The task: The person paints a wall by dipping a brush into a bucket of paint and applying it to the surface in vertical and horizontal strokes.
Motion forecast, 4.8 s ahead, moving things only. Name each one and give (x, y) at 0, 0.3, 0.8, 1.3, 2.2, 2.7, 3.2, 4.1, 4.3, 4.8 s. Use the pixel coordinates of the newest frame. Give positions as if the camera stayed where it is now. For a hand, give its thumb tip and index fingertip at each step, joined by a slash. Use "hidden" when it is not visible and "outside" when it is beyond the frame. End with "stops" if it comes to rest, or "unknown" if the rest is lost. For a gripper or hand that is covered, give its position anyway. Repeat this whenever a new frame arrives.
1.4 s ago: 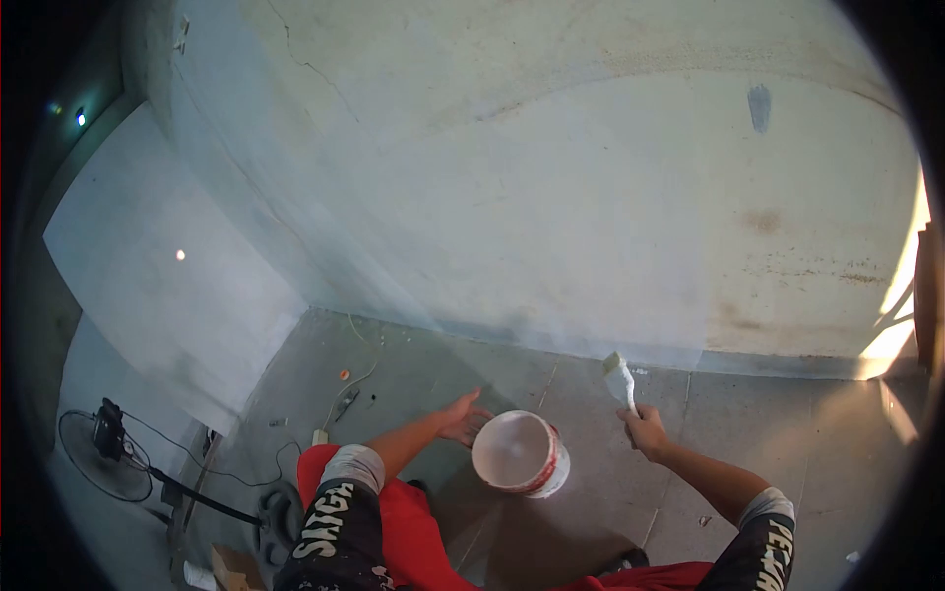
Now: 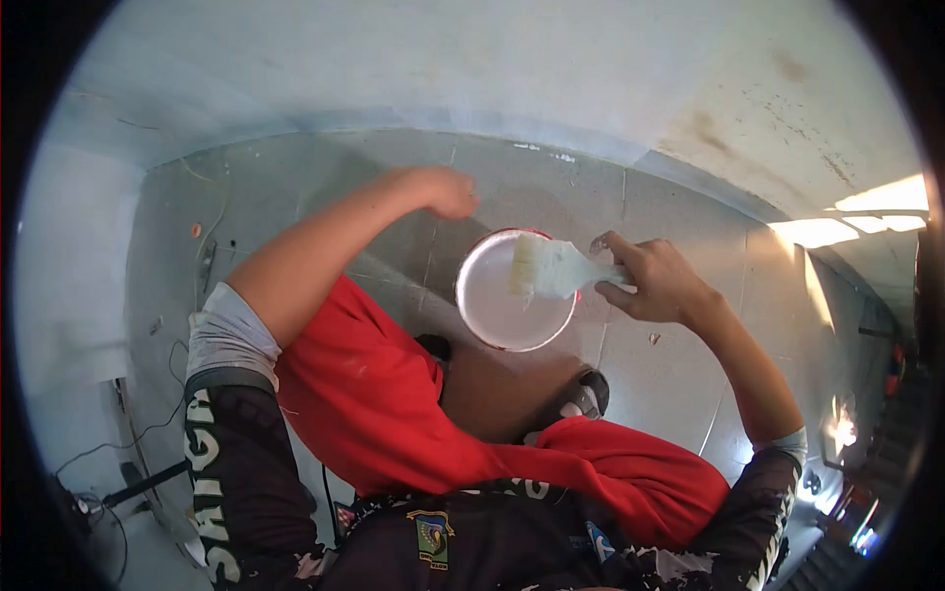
wide white paintbrush: (564, 270) (519, 287) (499, 293) (503, 282) (505, 275) (509, 280) (503, 293) (562, 291) (566, 282) (576, 264)
left hand: (474, 201)/(456, 196) (483, 207)/(472, 200) (481, 222)/(476, 217) (480, 223)/(472, 216) (482, 224)/(472, 219) (464, 221)/(477, 218) (460, 222)/(472, 220) (486, 211)/(473, 198) stops
right hand: (606, 284)/(604, 250) (549, 299)/(538, 279) (518, 292)/(506, 283) (518, 285)/(511, 270) (523, 292)/(513, 274) (522, 296)/(516, 282) (525, 297)/(520, 284) (595, 292)/(593, 315) (600, 287)/(595, 317) (608, 274)/(598, 306)

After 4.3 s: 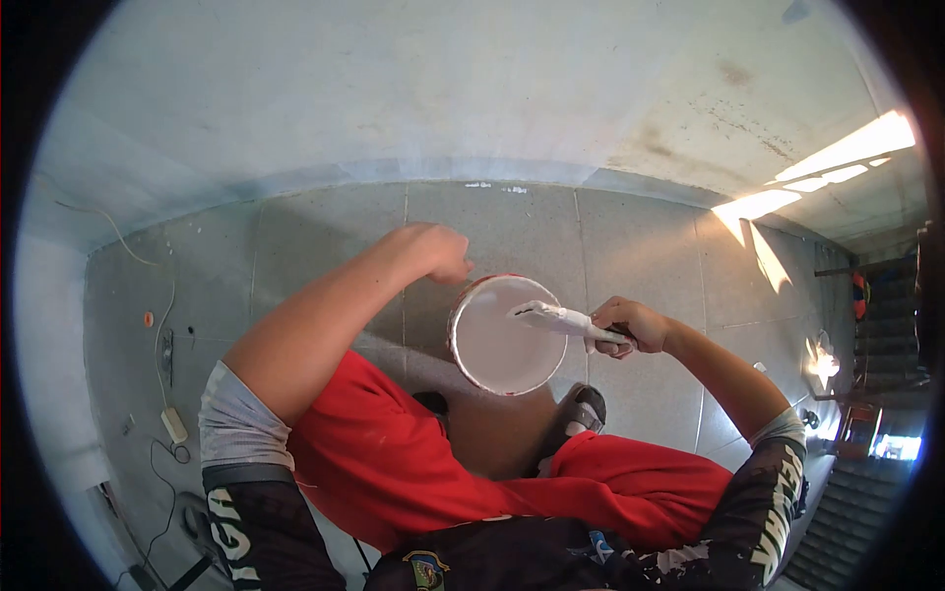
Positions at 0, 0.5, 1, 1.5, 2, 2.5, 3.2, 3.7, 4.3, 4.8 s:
wide white paintbrush: (561, 319) (571, 302) (586, 289) (748, 82) (770, 12) (698, 80) (636, 160) (796, 18) (696, 83) (736, 56)
right hand: (595, 317)/(595, 345) (603, 305)/(598, 336) (614, 294)/(605, 327) (759, 130)/(737, 134) (771, 45)/(753, 45) (699, 113)/(686, 119) (639, 178)/(637, 189) (805, 47)/(798, 53) (699, 112)/(688, 124) (751, 79)/(749, 90)

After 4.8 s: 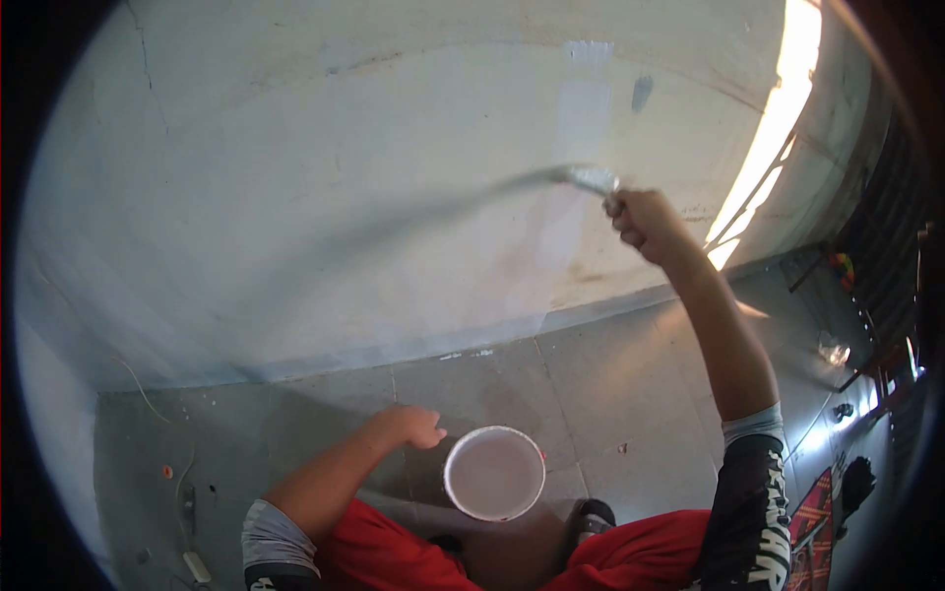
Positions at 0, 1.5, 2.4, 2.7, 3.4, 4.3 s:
wide white paintbrush: (595, 180) (568, 94) (554, 84) (539, 301) (543, 86) (509, 139)
left hand: (444, 430)/(432, 418) (500, 451)/(485, 440) (502, 451)/(488, 438) (502, 452)/(487, 440) (498, 450)/(482, 437) (501, 463)/(486, 447)
right hand: (614, 192)/(613, 204) (604, 114)/(585, 131) (593, 109)/(574, 121) (558, 298)/(554, 311) (576, 106)/(558, 125) (528, 171)/(515, 183)

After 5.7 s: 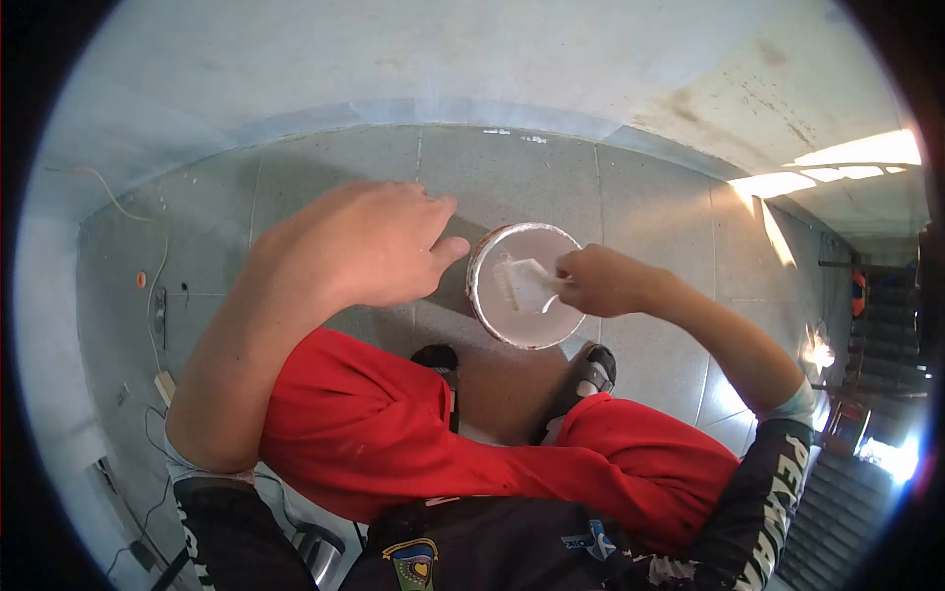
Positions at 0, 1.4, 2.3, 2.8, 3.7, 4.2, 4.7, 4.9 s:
wide white paintbrush: (532, 285) (507, 291) (622, 312) (690, 171) (696, 124) (631, 166) (697, 114) (664, 120)
left hand: (448, 241)/(423, 214) (460, 249)/(437, 217) (500, 236)/(474, 212) (256, 398)/(247, 393) (280, 379)/(266, 381) (278, 373)/(265, 376) (278, 368)/(261, 372) (286, 358)/(271, 362)
right hand: (561, 285)/(571, 282) (527, 298)/(527, 295) (660, 306)/(641, 336) (710, 196)/(699, 203) (696, 146)/(690, 152) (635, 182)/(628, 192) (696, 141)/(685, 147) (663, 143)/(654, 148)

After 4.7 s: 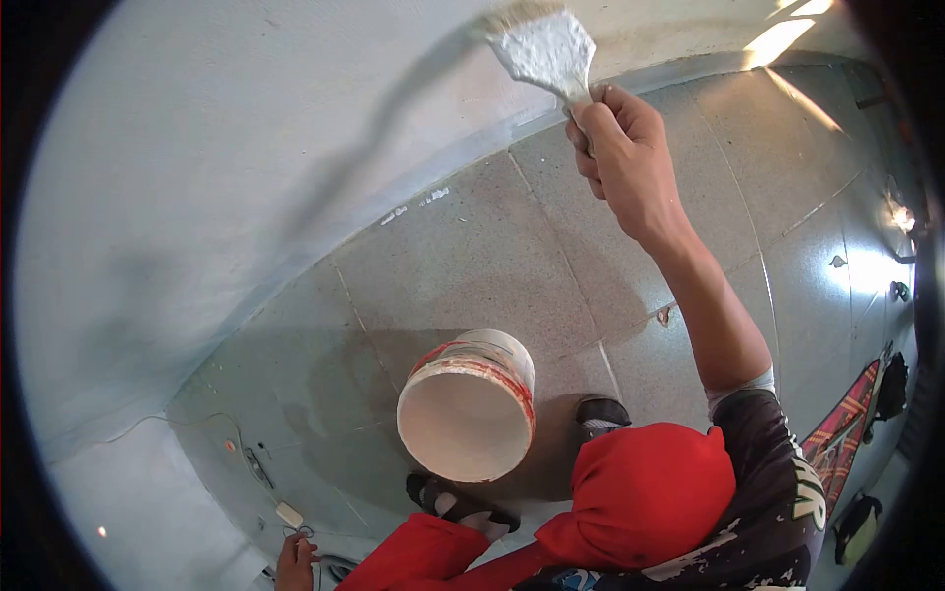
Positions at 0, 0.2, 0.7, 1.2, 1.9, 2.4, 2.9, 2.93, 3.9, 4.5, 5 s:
wide white paintbrush: (552, 58) (536, 84) (541, 159) (552, 152) (539, 146) (540, 150) (549, 145) (551, 145) (580, 127) (598, 134) (600, 138)
right hand: (579, 109)/(570, 131) (556, 122)/(550, 137) (553, 183)/(554, 200) (566, 177)/(563, 192) (550, 168)/(546, 183) (554, 178)/(550, 195) (559, 165)/(557, 180) (561, 167)/(559, 184) (594, 152)/(589, 168) (611, 158)/(608, 173) (619, 158)/(618, 172)

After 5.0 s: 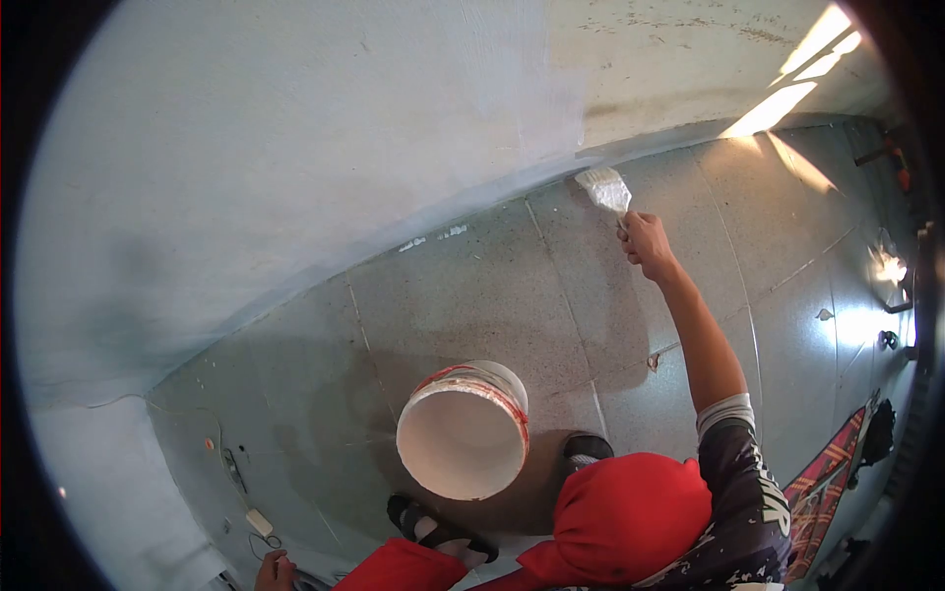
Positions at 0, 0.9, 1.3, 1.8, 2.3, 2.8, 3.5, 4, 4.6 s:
wide white paintbrush: (610, 194) (616, 200) (473, 388) (448, 438) (456, 436) (429, 455) (486, 463) (627, 208) (648, 122)
left hand: (287, 560)/(279, 551) (293, 572)/(286, 558) (326, 575)/(309, 544) outside/(308, 564) outside/(307, 575) outside/(312, 574) outside/(350, 568) (342, 525)/(344, 507) (337, 496)/(338, 486)
right hand: (625, 213)/(623, 226) (642, 218)/(640, 233) (524, 385)/(524, 360) (469, 445)/(457, 435) (470, 436)/(453, 424) (459, 453)/(455, 434) (524, 451)/(540, 463) (650, 242)/(643, 252) (661, 150)/(652, 168)

